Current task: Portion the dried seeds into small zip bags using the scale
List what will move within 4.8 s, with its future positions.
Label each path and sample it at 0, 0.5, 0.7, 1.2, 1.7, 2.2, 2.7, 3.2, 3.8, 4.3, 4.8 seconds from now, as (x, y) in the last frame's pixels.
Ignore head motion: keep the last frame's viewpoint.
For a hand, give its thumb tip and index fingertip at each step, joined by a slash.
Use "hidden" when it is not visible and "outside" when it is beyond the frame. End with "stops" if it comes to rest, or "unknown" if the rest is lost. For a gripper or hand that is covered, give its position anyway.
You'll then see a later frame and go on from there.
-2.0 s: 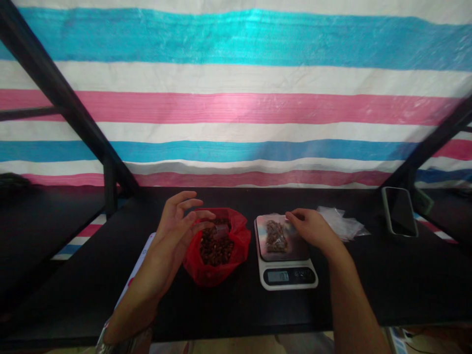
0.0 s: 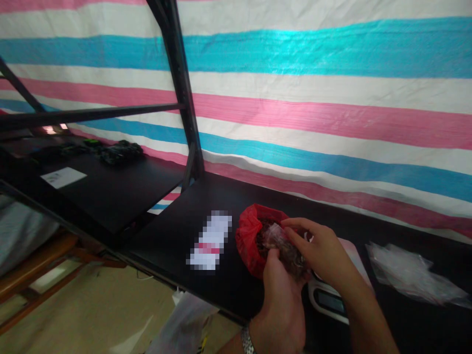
small zip bag of seeds: (286, 250) (293, 249) (300, 238) (343, 259) (344, 260) (344, 260) (345, 259) (327, 243) (313, 235) (315, 231) (321, 233)
left hand: (279, 245)/(290, 231) (289, 238)/(301, 236) (298, 238)/(309, 232) (293, 225)/(300, 223) (282, 214)/(291, 216) (262, 201)/(269, 199) (258, 200)/(267, 199) (322, 224)/(332, 225) (310, 217)/(317, 224) (314, 213)/(311, 222) (314, 218)/(311, 222)
right hand: (286, 228)/(278, 226) (293, 228)/(287, 224) (307, 223)/(301, 225) (357, 236)/(351, 237) (370, 239)/(362, 242) (360, 235)/(352, 241) (352, 236)/(349, 241) (338, 223)/(338, 224) (324, 220)/(326, 215) (327, 215)/(336, 207) (326, 215)/(333, 207)

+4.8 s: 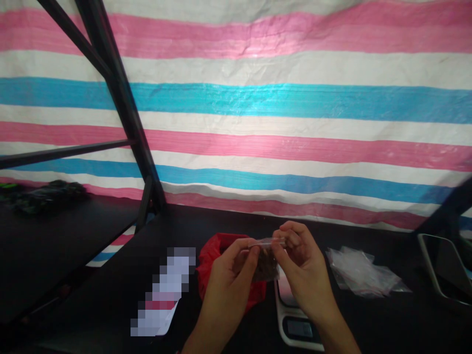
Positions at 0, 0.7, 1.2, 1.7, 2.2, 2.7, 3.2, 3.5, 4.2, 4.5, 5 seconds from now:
small zip bag of seeds: (265, 261) (264, 262) (263, 266) (261, 266) (262, 267) (292, 231) (294, 240) stops
small clear zip bag: hidden hidden hidden hidden hidden hidden hidden (338, 262) (310, 239) (267, 253) (258, 262)
left hand: (262, 244)/(264, 248) (263, 247)/(263, 251) (262, 246)/(265, 253) (259, 246)/(261, 252) (263, 253)/(268, 259) (220, 234)/(226, 227) (230, 238)/(235, 236) (235, 239)/(241, 238) (274, 264)/(266, 238) (277, 269)/(256, 235) (265, 276)/(251, 240)
right hand: (272, 240)/(279, 229) (263, 246)/(268, 227) (264, 247)/(268, 227) (263, 245)/(268, 228) (262, 252)/(267, 234) (300, 227)/(305, 227) (346, 259)/(348, 258) (336, 266)/(339, 263) (327, 246)/(325, 257) (284, 263)/(286, 276) (270, 276)/(266, 277)

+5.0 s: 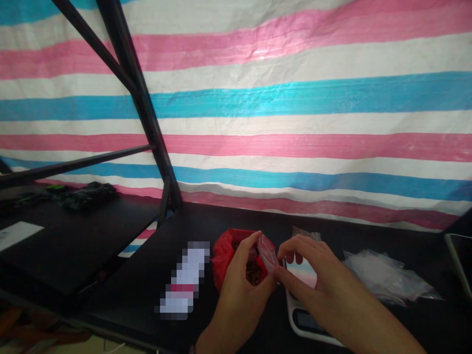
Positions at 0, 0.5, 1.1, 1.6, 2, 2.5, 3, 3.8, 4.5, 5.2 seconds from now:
small clear zip bag: (268, 255) (270, 300) (223, 296) (237, 303) (229, 296) (243, 274) (243, 268) (222, 304) (247, 267) (227, 260)
small clear plastic scoop cup: hidden hidden (250, 254) (252, 266) (254, 259) (249, 247) (254, 235) (247, 261) (257, 240) (255, 242)
left hand: (274, 268)/(261, 234) (274, 296)/(277, 259) (229, 283)/(237, 285) (229, 319)/(242, 313) (232, 300)/(244, 290) (256, 267)/(255, 253) (252, 256)/(252, 246) (232, 311)/(234, 305) (259, 259)/(259, 253) (238, 247)/(234, 240)
right hand: (279, 268)/(275, 268) (276, 273)/(262, 285) (249, 252)/(249, 252) (252, 270)/(242, 265) (250, 259)/(246, 256) (256, 253)/(250, 242) (262, 248)/(259, 230) (245, 266)/(239, 260) (265, 243)/(261, 235) (261, 247)/(255, 237)

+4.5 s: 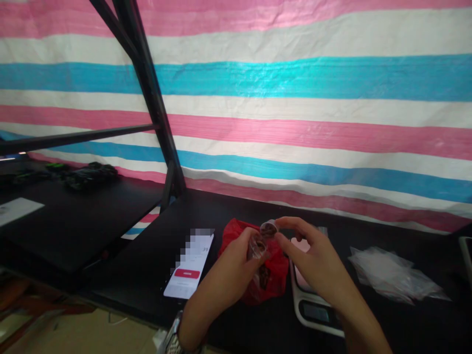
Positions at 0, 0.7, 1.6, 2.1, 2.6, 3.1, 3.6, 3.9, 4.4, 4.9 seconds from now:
small clear zip bag: (256, 257) (237, 249) (228, 250) (252, 260) (253, 256) (251, 252) (250, 252) (248, 250) (243, 248) (273, 319)
small clear plastic scoop cup: (268, 230) (265, 232) (257, 249) (263, 236) (254, 236) (253, 230) (252, 231) (256, 226) (269, 220) (272, 252)
left hand: (270, 249)/(268, 243) (248, 236)/(243, 229) (239, 238)/(235, 237) (260, 256)/(258, 247) (266, 251)/(261, 234) (267, 249)/(258, 232) (266, 248)/(256, 229) unknown
right hand: (277, 234)/(272, 225) (270, 238)/(264, 227) (247, 251)/(242, 249) (270, 235)/(264, 231) (268, 246)/(255, 233) (262, 244)/(254, 228) (261, 240)/(256, 223) (261, 232)/(262, 218) (269, 228)/(272, 219) (276, 260)/(268, 255)

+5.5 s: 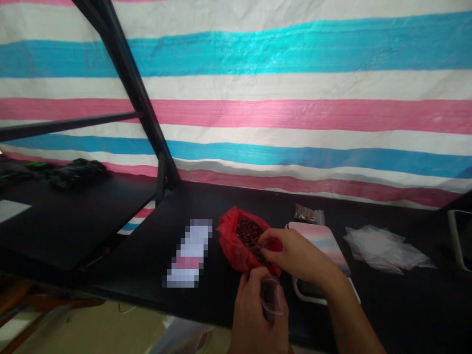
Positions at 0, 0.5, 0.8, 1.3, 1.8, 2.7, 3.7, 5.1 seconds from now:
small clear zip bag: (271, 298) (266, 292) (257, 290) (255, 286) (233, 281) (257, 271) (249, 243) (238, 252)
small clear plastic scoop cup: (261, 251) (253, 245) (265, 232) (250, 242) (259, 233) (260, 236) (250, 221) (259, 229)
left hand: (273, 284)/(275, 282) (269, 280)/(272, 278) (260, 277)/(261, 272) (261, 272)/(262, 268) (239, 267)/(236, 264) (267, 267)/(248, 247) (255, 238)/(246, 224) (249, 246)/(233, 235)
right hand: (264, 251)/(257, 248) (252, 245)/(248, 246) (264, 238)/(259, 233) (248, 246)/(243, 247) (255, 237)/(252, 233) (265, 230)/(260, 232) (260, 228)/(250, 216) (264, 223)/(259, 224)

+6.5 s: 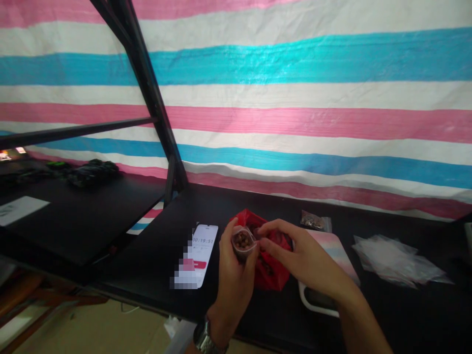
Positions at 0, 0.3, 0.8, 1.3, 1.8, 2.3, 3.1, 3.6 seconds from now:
small clear zip bag: (243, 243) (252, 241) (267, 255) (266, 261) (262, 252) (292, 233) (322, 251) (322, 251)
left hand: (252, 241)/(235, 221) (262, 242)/(236, 216) (262, 246)/(249, 234) (256, 247)/(250, 238) (251, 247)/(246, 231) (252, 248)/(254, 235) (292, 295)/(307, 288) (282, 286)/(304, 288)
right hand: (260, 241)/(254, 235) (262, 230)/(258, 234) (266, 231)/(262, 234) (261, 235)/(253, 235) (267, 235)/(263, 229) (309, 226)/(307, 225) (352, 228)/(342, 229) (352, 225)/(342, 226)

